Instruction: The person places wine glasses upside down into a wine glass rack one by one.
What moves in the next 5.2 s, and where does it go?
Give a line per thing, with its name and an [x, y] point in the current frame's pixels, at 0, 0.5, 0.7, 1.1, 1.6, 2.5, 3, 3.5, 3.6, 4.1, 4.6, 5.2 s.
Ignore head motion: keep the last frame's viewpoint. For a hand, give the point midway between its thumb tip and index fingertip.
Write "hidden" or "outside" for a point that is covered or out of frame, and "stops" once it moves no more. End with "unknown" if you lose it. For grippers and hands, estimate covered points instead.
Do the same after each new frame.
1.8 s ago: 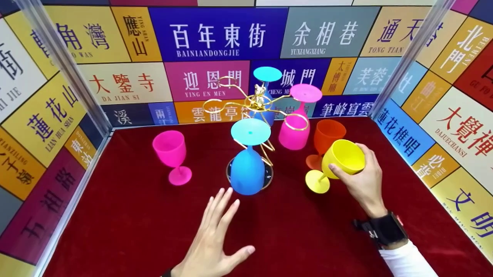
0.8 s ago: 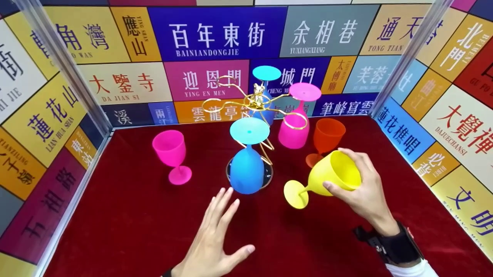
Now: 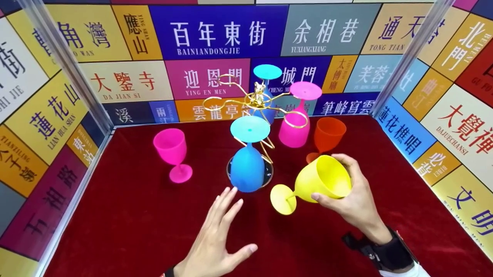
yellow plastic wine glass: [318, 182] [308, 188] [305, 190] [296, 196] [284, 204] [280, 208] [278, 211] [275, 210] [274, 210] [272, 212] [271, 216] [271, 217]
left hand: [254, 219] [258, 219] [258, 218] [264, 217] [267, 216] [263, 223] [259, 223] [252, 218] [251, 218] [243, 214] [236, 207] [239, 201]
right hand: [328, 171] [316, 177] [314, 179] [304, 184] [292, 192] [288, 198] [287, 201] [287, 201] [288, 200] [299, 191] [299, 192] [279, 206]

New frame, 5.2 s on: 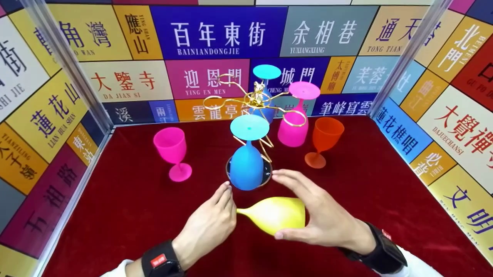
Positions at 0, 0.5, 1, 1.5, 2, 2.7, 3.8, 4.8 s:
yellow plastic wine glass: [270, 215] [267, 216] [263, 218] [263, 219] [263, 220] [263, 217] [265, 202] [289, 180]
left hand: [238, 199] [240, 199] [240, 199] [238, 202] [240, 202] [253, 198] [247, 190] [237, 187]
right hand: [278, 203] [267, 210] [264, 216] [266, 220] [268, 219] [267, 216] [268, 205] [283, 181]

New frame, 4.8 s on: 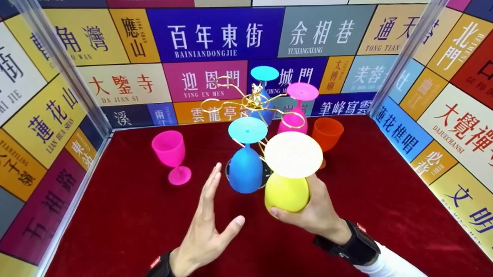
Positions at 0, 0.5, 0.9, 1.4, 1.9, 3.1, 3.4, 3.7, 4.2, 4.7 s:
yellow plastic wine glass: [289, 183] [294, 172] [293, 162] [288, 152] [282, 149] [284, 145] [290, 145] [292, 147] [289, 150] [288, 151]
left hand: [236, 191] [236, 194] [239, 200] [242, 204] [242, 205] stops
right hand: [283, 184] [291, 172] [291, 162] [287, 151] [282, 146] [285, 141] [290, 141] [293, 144] [289, 147] [294, 148]

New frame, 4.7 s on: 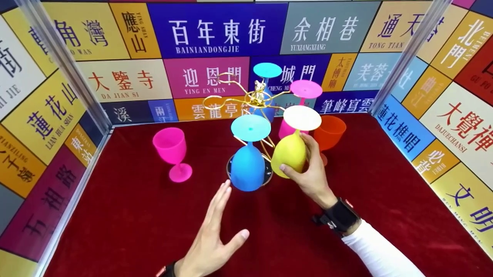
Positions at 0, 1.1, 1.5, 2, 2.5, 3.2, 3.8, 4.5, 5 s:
right hand: [297, 146] [280, 204] [281, 209] [293, 184] [289, 108] [266, 82] [264, 89] stops

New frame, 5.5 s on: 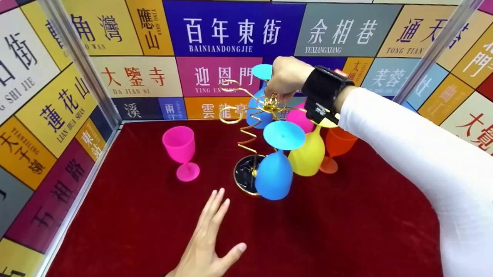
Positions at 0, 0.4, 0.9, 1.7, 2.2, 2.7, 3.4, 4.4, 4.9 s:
yellow plastic wine glass: [309, 150] [315, 147] [305, 129] [295, 114] [290, 114] stops
right hand: [276, 94] [278, 91] [282, 89] [286, 90] [284, 92] [280, 94] [301, 75] [300, 197] [296, 213]

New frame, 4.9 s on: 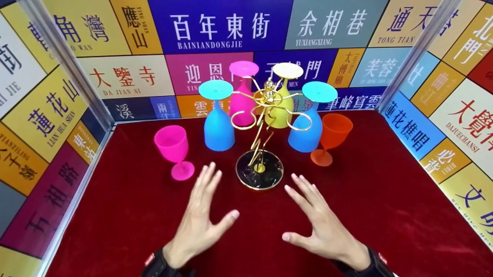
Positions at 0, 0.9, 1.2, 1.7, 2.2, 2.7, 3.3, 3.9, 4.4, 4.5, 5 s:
pink plastic wine glass: [174, 149] [174, 149] [174, 149] [174, 149] [174, 149] [176, 153] [176, 157] [182, 161] [204, 170] [210, 172] [240, 186]
left hand: [232, 188] [170, 146] [174, 149] [175, 148] [175, 145] [181, 146] [183, 148] [189, 150] [209, 159] [215, 162] [245, 175]

